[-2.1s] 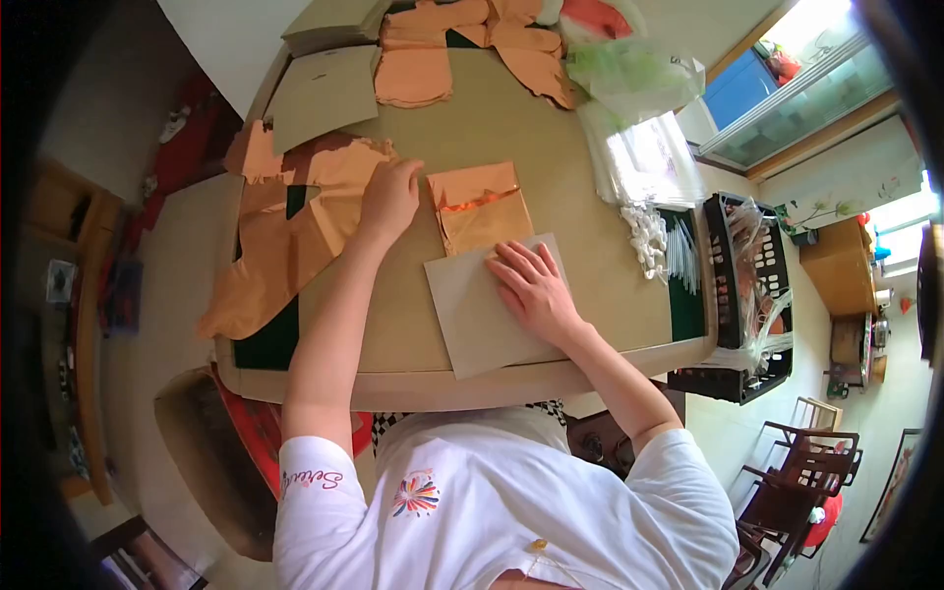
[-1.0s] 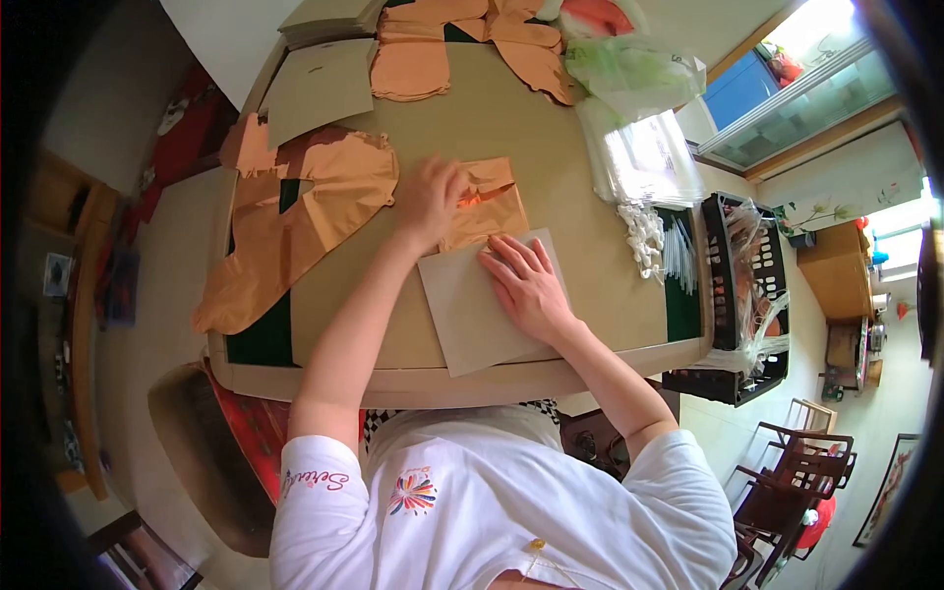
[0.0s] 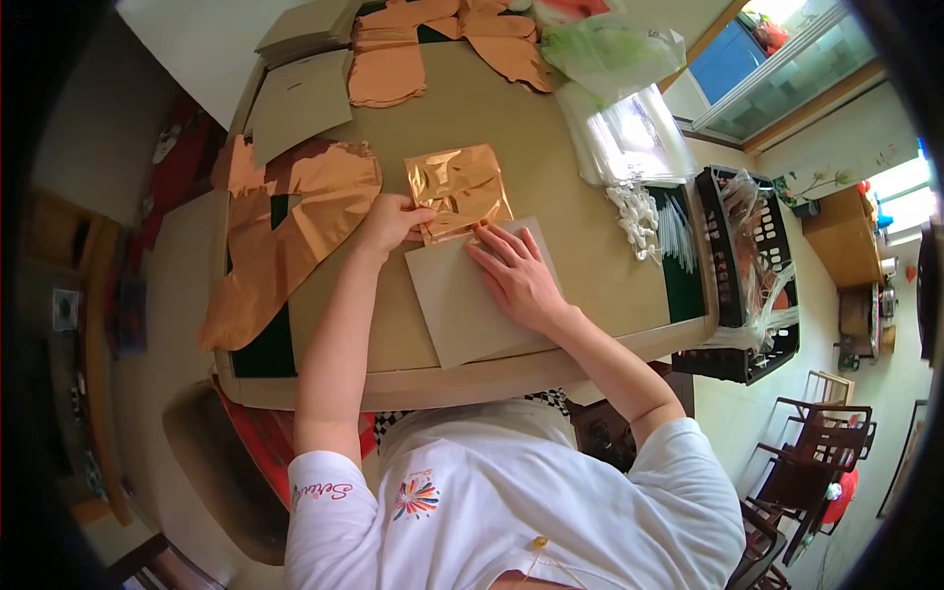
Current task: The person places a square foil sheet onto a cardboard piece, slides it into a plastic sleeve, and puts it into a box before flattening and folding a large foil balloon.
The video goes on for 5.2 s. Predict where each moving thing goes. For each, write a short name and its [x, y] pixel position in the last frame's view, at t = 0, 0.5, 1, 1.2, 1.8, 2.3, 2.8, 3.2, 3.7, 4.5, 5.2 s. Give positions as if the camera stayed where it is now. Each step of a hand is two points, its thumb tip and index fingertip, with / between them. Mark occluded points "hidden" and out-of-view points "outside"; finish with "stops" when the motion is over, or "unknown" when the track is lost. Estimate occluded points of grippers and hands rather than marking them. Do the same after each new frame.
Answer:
folded square copper foil balloon: [459, 193] [454, 190] [455, 188] [463, 191] [484, 272] [473, 281] [470, 281] stops
left hand: [432, 209]/[431, 213] [428, 205]/[427, 209] [430, 205]/[429, 210] [427, 222]/[429, 214] [434, 285]/[445, 272] [429, 273]/[426, 243] [421, 267]/[412, 250] [415, 257]/[402, 241] [436, 283]/[422, 260] [483, 349]/[475, 309] [416, 280]/[420, 265]
right hand: [488, 275]/[473, 247] [497, 284]/[487, 251] [493, 285]/[483, 253] [493, 285]/[483, 251] [539, 259]/[530, 230] [485, 275]/[476, 240] stops

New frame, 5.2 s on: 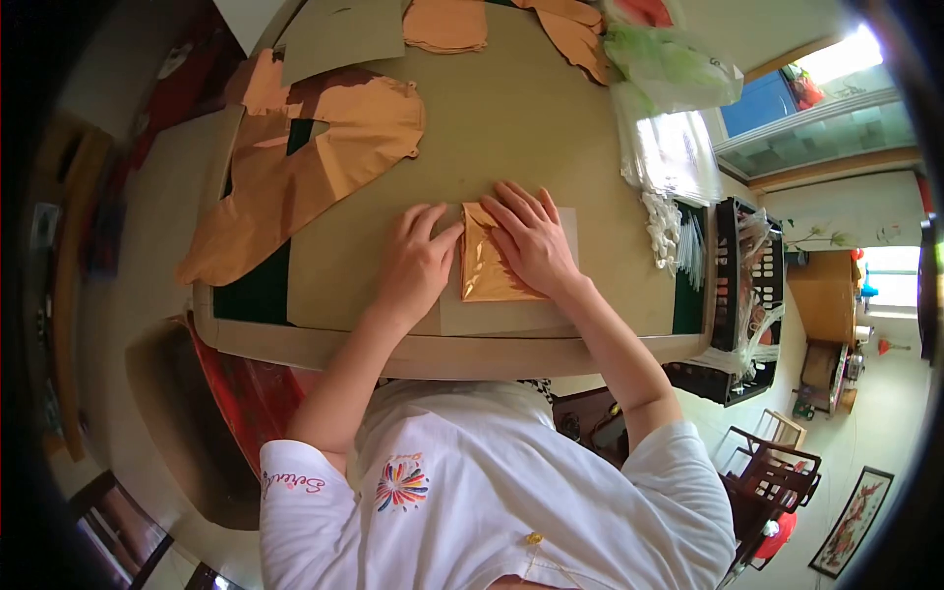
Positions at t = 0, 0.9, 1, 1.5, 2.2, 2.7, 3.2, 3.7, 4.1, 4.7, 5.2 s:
left hand: [447, 240]/[456, 226] [469, 203]/[464, 217] [474, 207]/[467, 223] [474, 207]/[466, 219] [454, 214]/[451, 213] [442, 245]/[458, 219] [444, 247]/[455, 219] [448, 251]/[463, 229] [463, 276]/[465, 250] [477, 287]/[475, 253] [476, 288]/[476, 253]
right hand: [493, 231]/[488, 198] [494, 229]/[488, 198] [494, 231]/[488, 200] [494, 233]/[485, 205] [492, 236]/[483, 211] [494, 236]/[484, 207] [492, 237]/[482, 206] [490, 243]/[474, 218] [491, 244]/[474, 216] [486, 247]/[471, 216] [477, 229]/[476, 189]

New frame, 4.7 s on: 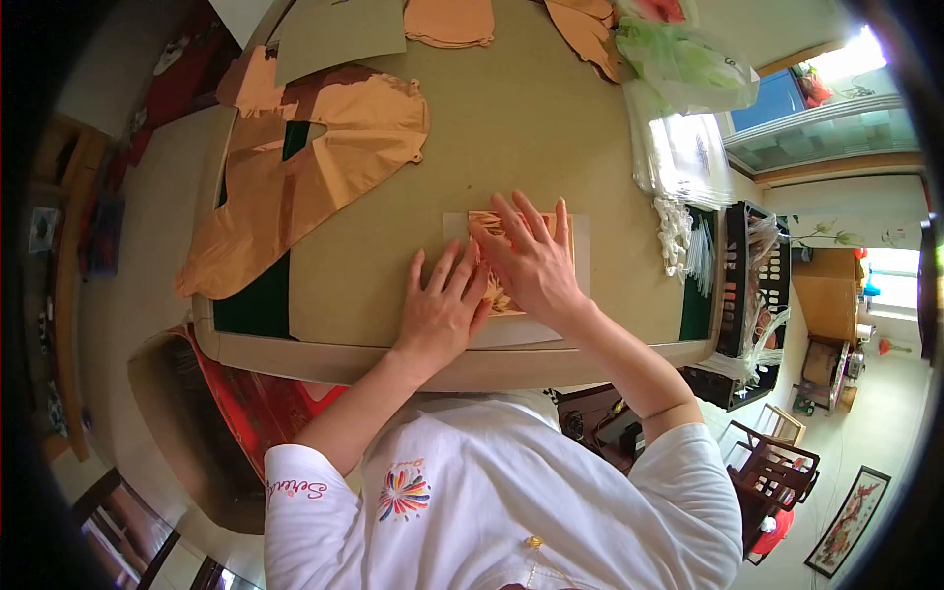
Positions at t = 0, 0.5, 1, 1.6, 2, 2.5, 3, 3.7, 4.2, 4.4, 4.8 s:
folded square copper foil balloon: [518, 264] [518, 265] [519, 264] [524, 264] [525, 263] [522, 263] [517, 251] [515, 239] [508, 239] [508, 239] [517, 242]
grey cardboard backing card: [518, 279] [518, 279] [518, 279] [518, 279] [516, 272] [677, 201] [510, 237] stops
left hand: [485, 299]/[483, 265] [484, 301]/[483, 265] [483, 302]/[484, 267] [486, 304]/[487, 267] [483, 304]/[487, 266] [482, 302]/[485, 265] [473, 288]/[474, 252] [508, 241]/[507, 198] [502, 249]/[484, 187] [478, 250]/[468, 192] [507, 245]/[514, 205]
right hand: [494, 259]/[478, 227] [484, 239]/[483, 197] [530, 245]/[545, 202] [584, 335]/[582, 300] [583, 227]/[587, 212] [748, 222]/[745, 212] [579, 190]/[573, 178] [522, 229]/[523, 196] [525, 234]/[533, 191] stops

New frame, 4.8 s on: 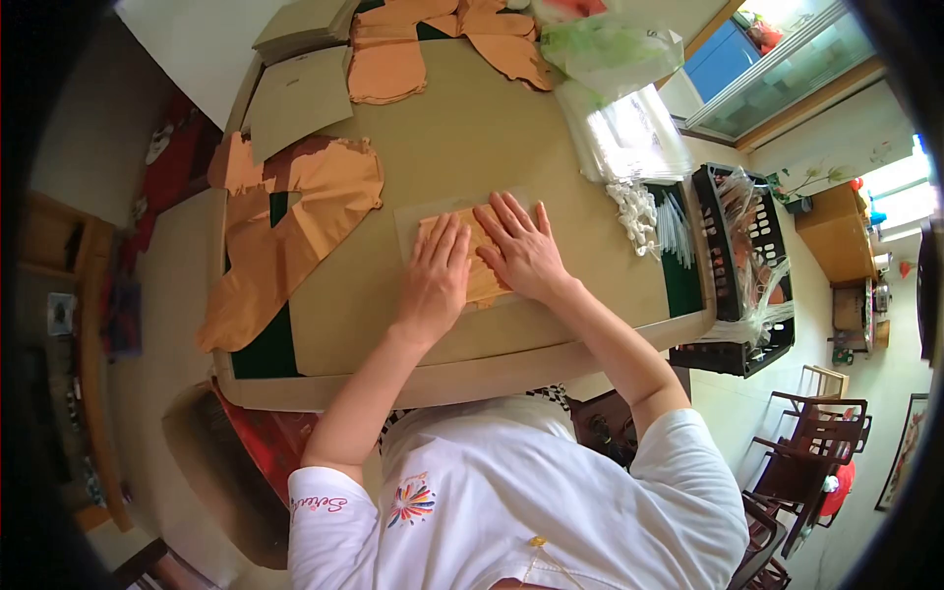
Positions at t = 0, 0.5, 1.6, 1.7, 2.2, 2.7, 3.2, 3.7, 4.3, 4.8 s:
left hand: [464, 260]/[462, 224] [494, 299]/[482, 237] [471, 269]/[476, 233] [471, 268]/[476, 232] [469, 269]/[476, 232] [473, 268]/[478, 233] [465, 274]/[475, 231] [491, 289]/[490, 241] [495, 295]/[491, 244] [484, 287]/[491, 242]
right hand: [483, 248]/[483, 208] [522, 281]/[505, 261] [520, 312]/[487, 297] [512, 306]/[483, 287] [496, 275]/[482, 261] [579, 251]/[574, 239] [521, 272]/[517, 267] [551, 291]/[544, 278] [523, 305]/[507, 284] [572, 248]/[565, 236]

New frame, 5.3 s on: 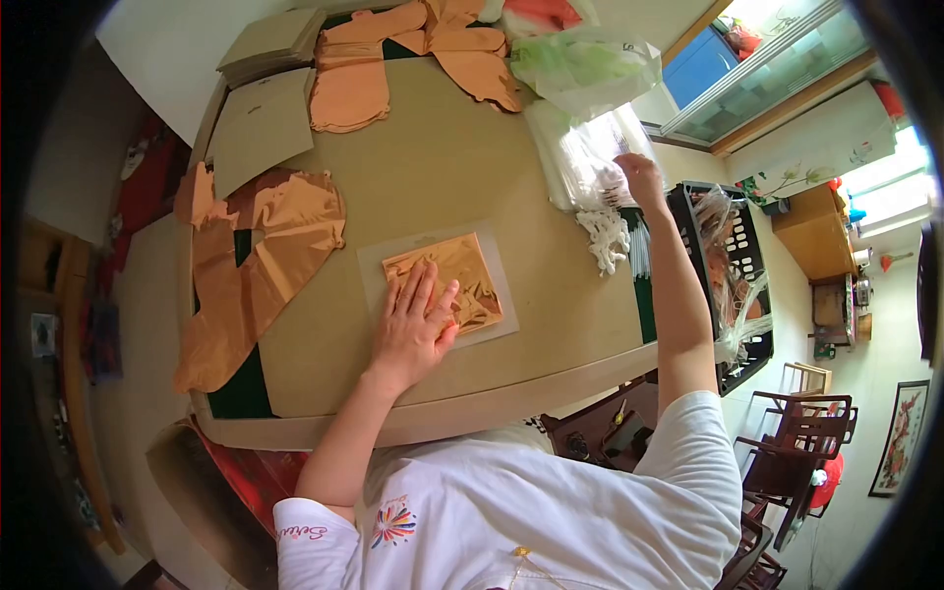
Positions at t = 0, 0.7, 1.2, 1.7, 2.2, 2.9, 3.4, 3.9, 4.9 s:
folded square copper foil balloon: [442, 287] [441, 288] [441, 290] hidden hidden [440, 288] [467, 301] [467, 295] [466, 290]
grey cardboard backing card: [438, 288] [438, 288] [438, 288] [439, 289] [437, 289] [434, 288] [462, 305] [460, 298] [457, 297]
clear plastic sleeve with printed text: [602, 155] [491, 168] [424, 184] [422, 187] [422, 187] [422, 187] [423, 195] [421, 201] [435, 217]
right hand: [616, 161]/[615, 158] [538, 197]/[527, 186] [486, 213]/[476, 202] [556, 311]/[551, 312] [541, 285]/[542, 266] [484, 288]/[486, 281] [508, 300]/[513, 300] [505, 294]/[511, 299] [509, 291]/[511, 293]

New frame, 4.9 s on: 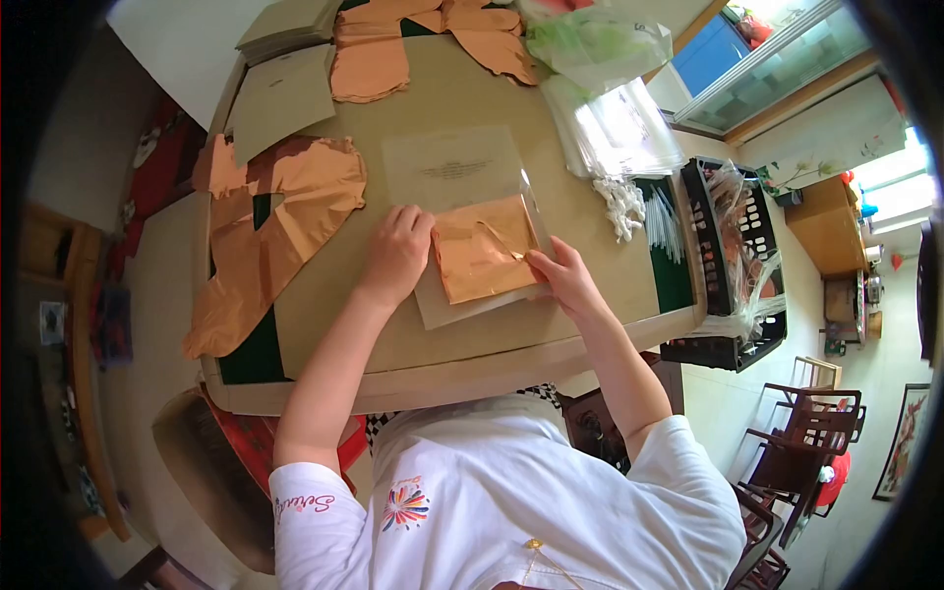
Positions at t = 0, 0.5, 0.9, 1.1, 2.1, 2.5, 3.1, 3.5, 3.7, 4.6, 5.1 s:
folded square copper foil balloon: [485, 249] [484, 244] [470, 239] [464, 227] [457, 240] [457, 249] [462, 265] [465, 257] [465, 257] [467, 254] [465, 262]
grey cardboard backing card: [476, 257] [475, 250] [461, 244] [452, 230] [445, 248] [449, 255] [452, 269] [455, 260] [455, 260] [456, 257] [455, 267]
clear plastic sleeve with printed text: [456, 178] [446, 182] [442, 183] [442, 184] [447, 229] [449, 251] [455, 270] [457, 262] [457, 263] [456, 255] [458, 264]
left hand: [424, 230]/[426, 226] [424, 238]/[432, 221] [390, 231]/[390, 203] [402, 266]/[390, 237] [455, 272]/[462, 257] [483, 324]/[492, 310] [468, 361]/[465, 338] [454, 295]/[463, 269] [452, 294]/[460, 269] [453, 293]/[462, 271] [469, 302]/[475, 283]
right hand: [528, 251]/[530, 254] [528, 294]/[534, 231] [513, 279]/[487, 252] [505, 269]/[483, 243] [477, 295]/[478, 287] [478, 295]/[476, 285] [490, 330]/[485, 304] [488, 329]/[487, 307] [490, 336]/[484, 314] [523, 324]/[527, 304] [652, 237]/[658, 241]

